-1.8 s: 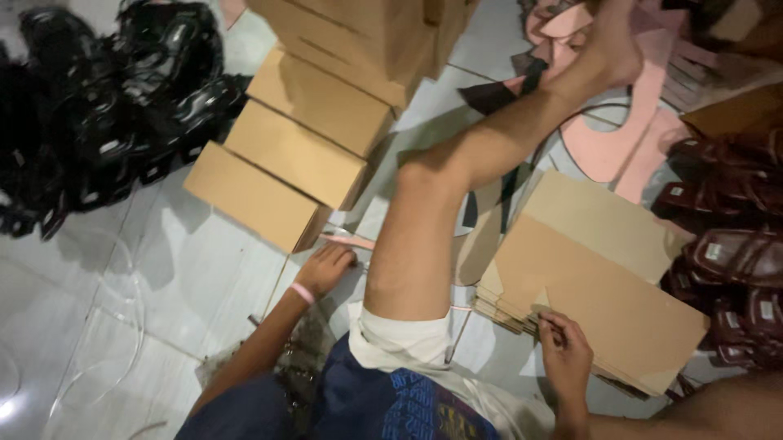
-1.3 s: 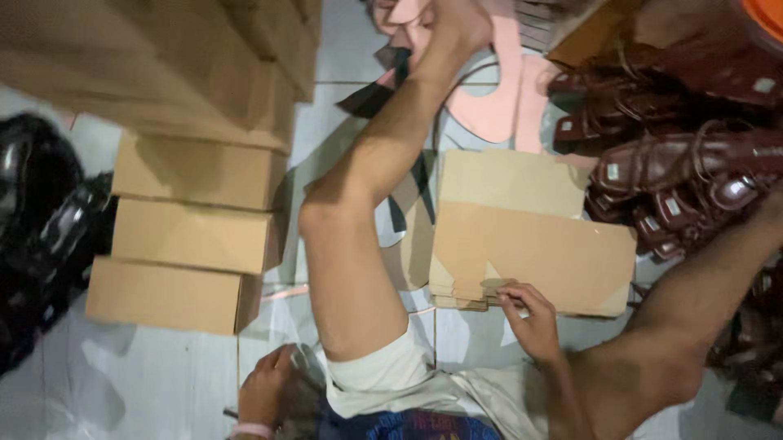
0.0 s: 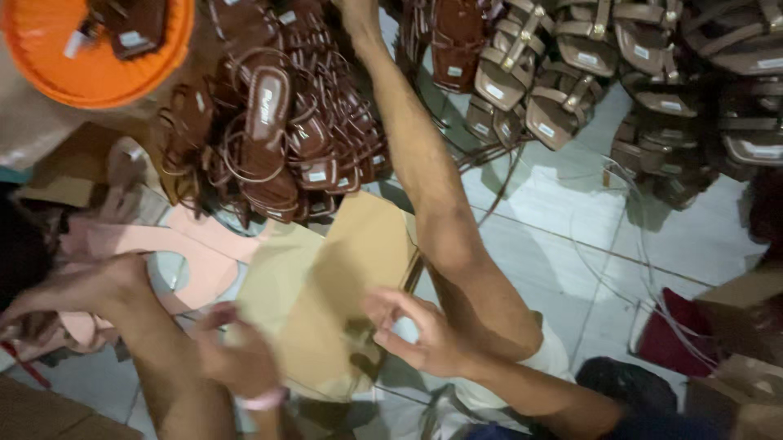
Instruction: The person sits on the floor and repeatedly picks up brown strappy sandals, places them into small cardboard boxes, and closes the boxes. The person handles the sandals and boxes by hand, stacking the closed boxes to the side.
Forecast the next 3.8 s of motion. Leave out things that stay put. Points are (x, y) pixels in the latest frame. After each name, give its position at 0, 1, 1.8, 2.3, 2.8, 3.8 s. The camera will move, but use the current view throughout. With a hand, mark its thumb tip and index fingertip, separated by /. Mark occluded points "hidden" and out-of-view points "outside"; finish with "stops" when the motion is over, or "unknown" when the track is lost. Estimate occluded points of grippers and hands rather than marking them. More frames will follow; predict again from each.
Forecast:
small cardboard shoe box: (336, 293) (336, 292) (328, 301) (338, 322) (346, 319) (336, 323)
left hand: (244, 319)/(236, 310) (344, 382)/(349, 349) outside/(333, 409) outside/(338, 408) outside/(344, 411) outside
right hand: (381, 338)/(374, 311) (493, 202)/(492, 202) (371, 340)/(354, 344) (385, 325)/(359, 309) (397, 304)/(367, 292) (391, 325)/(376, 309)

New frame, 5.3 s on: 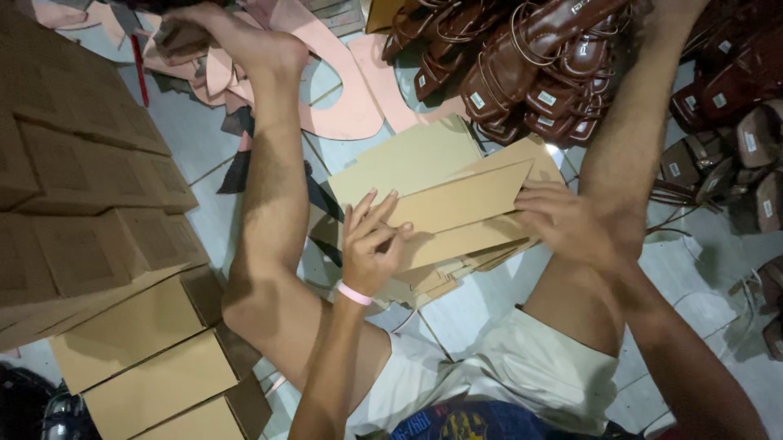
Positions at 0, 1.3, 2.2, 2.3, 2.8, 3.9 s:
small cardboard shoe box: (459, 220) (445, 215) (431, 226) (431, 222) (454, 222) (463, 215)
brown strappy studded sandal: hidden outside outside outside outside (777, 353)
brown strappy studded sandal: hidden outside (782, 199) outside (760, 283) outside
left hand: (413, 231)/(404, 226) (329, 187)/(343, 178) (343, 45)/(346, 48) (347, 82)/(348, 83) (368, 184)/(365, 179) (638, 399)/(634, 338)
right hand: (529, 213)/(515, 204) (657, 241)/(681, 220) outside outside outside/(746, 285) (641, 377)/(635, 355)

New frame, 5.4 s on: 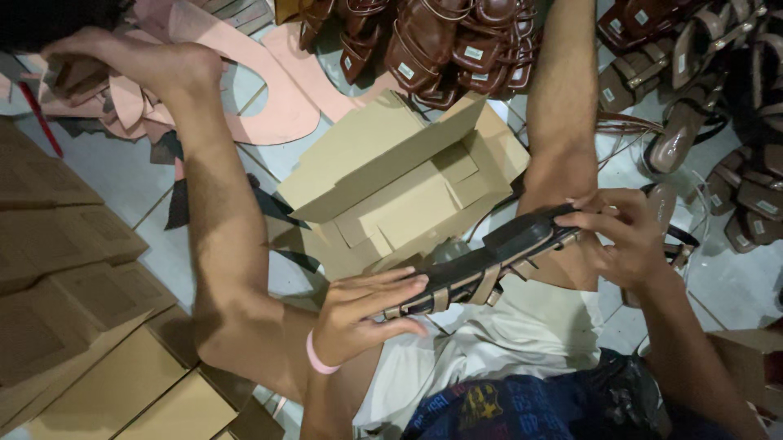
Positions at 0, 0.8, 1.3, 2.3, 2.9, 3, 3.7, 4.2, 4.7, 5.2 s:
brown strappy studded sandal: (453, 279) (454, 271) (428, 279) (414, 253) (406, 204) (411, 210) (427, 232) stops
brown strappy studded sandal: (526, 244) (539, 241) (539, 243) (531, 237) (548, 221) (537, 228) (494, 343) (474, 307) (474, 238) (433, 192)
left hand: (420, 329)/(414, 284) (405, 330)/(396, 302) (399, 348)/(376, 238) (340, 278)/(332, 233) (377, 260)/(366, 221) (384, 256)/(378, 229) (490, 342)/(497, 288) (488, 363)/(483, 303) (427, 271)/(419, 222) (390, 228)/(380, 194)
right hand: (579, 224)/(566, 218) (604, 219)/(586, 216) (561, 230)/(540, 222) (555, 214)/(534, 213) (595, 225)/(580, 196) (585, 224)/(580, 183) (533, 280)/(502, 257) (528, 240)/(501, 224) (523, 194)/(508, 193) (490, 178)/(469, 167)

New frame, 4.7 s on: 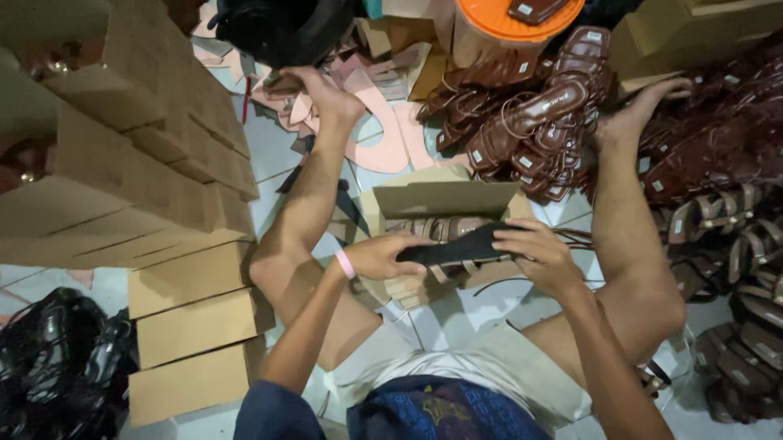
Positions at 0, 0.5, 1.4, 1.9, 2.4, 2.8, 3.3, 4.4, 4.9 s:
small cardboard shoe box: (443, 226) (443, 226) (452, 222) (456, 219) (427, 219) (445, 217) (431, 220) (423, 222) (419, 221)
brown strappy studded sandal: (462, 248) (450, 223) (466, 234) (475, 230) (467, 218) (467, 218) hidden hidden hidden
left hand: (422, 272)/(432, 239) (410, 247)/(413, 220) (304, 30)/outside (307, 54)/outside (406, 225)/(401, 191) (406, 253)/(398, 224) (393, 254)/(396, 233) (386, 257)/(398, 243) (380, 255)/(391, 243)
right hand: (514, 251)/(501, 240) (497, 239)/(483, 223) (513, 259)/(499, 232) (498, 259)/(496, 218) (470, 224)/(469, 186) (413, 186)/(395, 153) (449, 255)/(420, 230) (464, 251)/(430, 234) (468, 257)/(439, 243)

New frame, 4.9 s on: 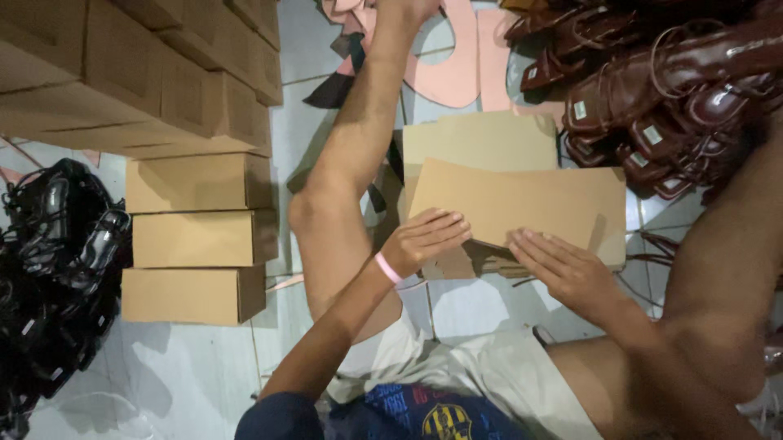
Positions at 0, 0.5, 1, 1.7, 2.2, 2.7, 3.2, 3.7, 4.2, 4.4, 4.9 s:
small cardboard shoe box: (504, 214) (506, 208) (505, 209) (506, 211) (455, 234) (153, 351) (184, 367) (174, 396) (176, 383) (176, 383) (170, 381)
left hand: (445, 243)/(463, 235) (428, 230)/(425, 203) (422, 230)/(437, 210) (465, 241)/(482, 229) (450, 271)/(402, 239) (146, 388)/(146, 361) (182, 358)/(149, 382) (243, 325)/(197, 325) (311, 313)/(298, 293) (331, 311)/(327, 299) (212, 346)/(176, 354)
right hand: (549, 273)/(520, 248) (554, 259)/(548, 240) (561, 263)/(536, 251) (535, 256)/(514, 240) (490, 272)/(511, 191) (443, 263)/(438, 231) (460, 263)/(457, 250) (439, 289)/(433, 279) stops

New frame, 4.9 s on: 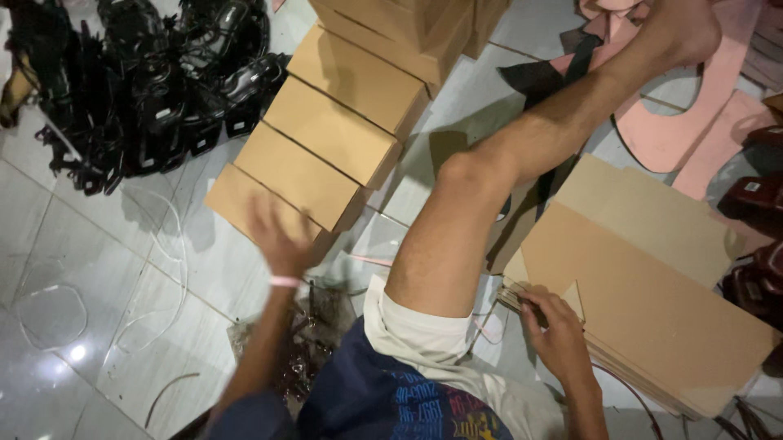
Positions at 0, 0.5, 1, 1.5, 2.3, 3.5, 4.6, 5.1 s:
small cardboard shoe box: (267, 216) (275, 219) (280, 221) (299, 221) hidden hidden hidden hidden
small cardboard shoe box: (639, 287) (639, 287) (639, 287) (649, 288) (693, 323) (688, 326) (646, 317) (619, 290)
left hand: (309, 215)/(284, 200) (318, 227)/(305, 204) (327, 232)/(315, 208) (495, 266)/(530, 264) (558, 273)/(591, 230) (608, 299)/(625, 280) (603, 201)/(589, 205) (579, 203)/(572, 212)
right hand: (524, 309)/(524, 295) (527, 306)/(528, 293) (525, 303)/(525, 291) (577, 338)/(580, 324) (645, 378)/(666, 404) (672, 388)/(700, 384) (644, 412)/(655, 386) outside

